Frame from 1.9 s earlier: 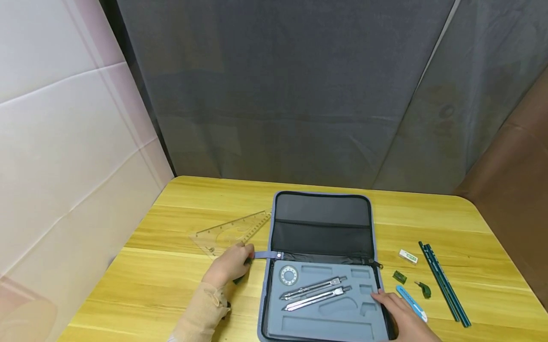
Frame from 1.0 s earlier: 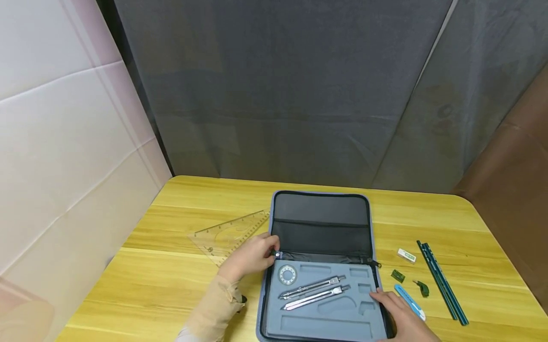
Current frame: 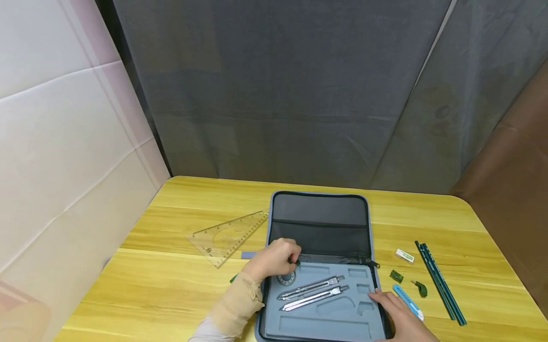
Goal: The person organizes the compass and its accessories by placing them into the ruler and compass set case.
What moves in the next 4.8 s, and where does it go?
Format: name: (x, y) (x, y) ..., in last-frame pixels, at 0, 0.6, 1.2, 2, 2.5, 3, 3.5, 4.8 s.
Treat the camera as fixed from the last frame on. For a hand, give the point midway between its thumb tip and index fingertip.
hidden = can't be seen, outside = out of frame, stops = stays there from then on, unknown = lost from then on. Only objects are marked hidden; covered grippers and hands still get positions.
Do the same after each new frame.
small green lead case: (295, 263) (305, 269) stops
left hand: (280, 262) (289, 268) (290, 268) (291, 268) (288, 270) (272, 262) (239, 260) (226, 277)

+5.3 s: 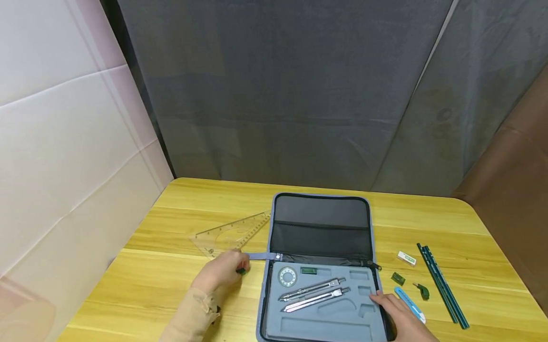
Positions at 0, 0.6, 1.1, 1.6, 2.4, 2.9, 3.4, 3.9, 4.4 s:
small green lead case: (241, 271) (258, 261) (281, 257) (305, 260) (321, 267) (323, 271) stops
left hand: (230, 270) (248, 262) (268, 257) (292, 260) (307, 268) (310, 270) stops

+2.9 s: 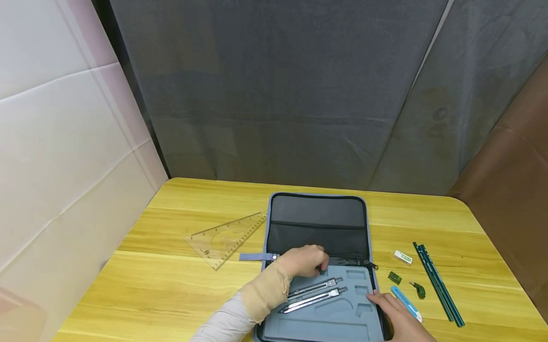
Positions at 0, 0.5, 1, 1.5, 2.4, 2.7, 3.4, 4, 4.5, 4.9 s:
left hand: (307, 271) (308, 270) (305, 267) (309, 269) (291, 258) (273, 260) (262, 275) stops
right hand: (354, 314) (354, 313) (355, 312) (354, 313) (354, 313) (354, 312) (352, 312) (360, 301) (379, 265) (381, 258)

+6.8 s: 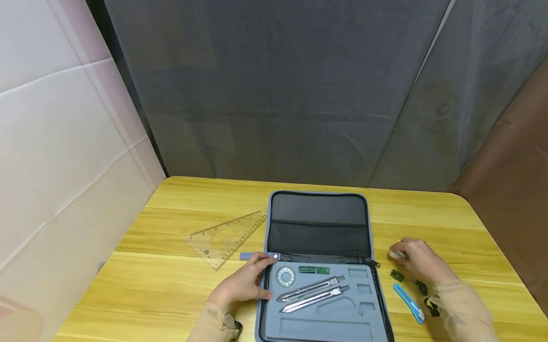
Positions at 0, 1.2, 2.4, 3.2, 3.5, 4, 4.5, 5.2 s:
white eraser: (396, 255) (371, 262) (356, 271) stops
right hand: (379, 252) (358, 262) (341, 271) stops

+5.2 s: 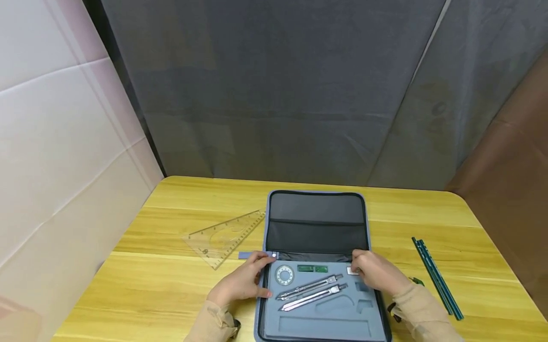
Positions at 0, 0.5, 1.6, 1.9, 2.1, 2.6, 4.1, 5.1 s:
green pencil sharpener: hidden hidden (394, 272) (394, 272) (393, 272) (394, 272) (384, 271) (372, 277)
right hand: (341, 270) (350, 267) (377, 271) (376, 272) (374, 272) (375, 272) (365, 272) (354, 279)

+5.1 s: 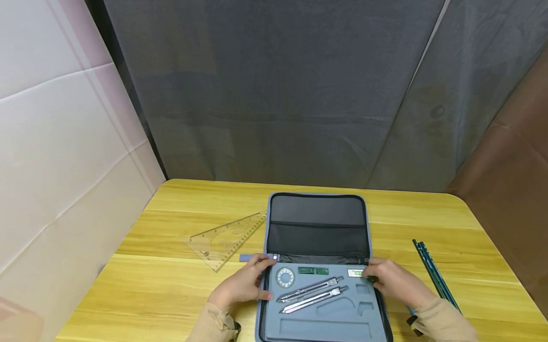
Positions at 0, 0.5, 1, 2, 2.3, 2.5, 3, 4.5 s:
green pencil sharpener: (372, 278) (366, 284) (363, 286) stops
right hand: (354, 281) (349, 284) (347, 287) (346, 289) (347, 289) (348, 289) (348, 290) (367, 280)

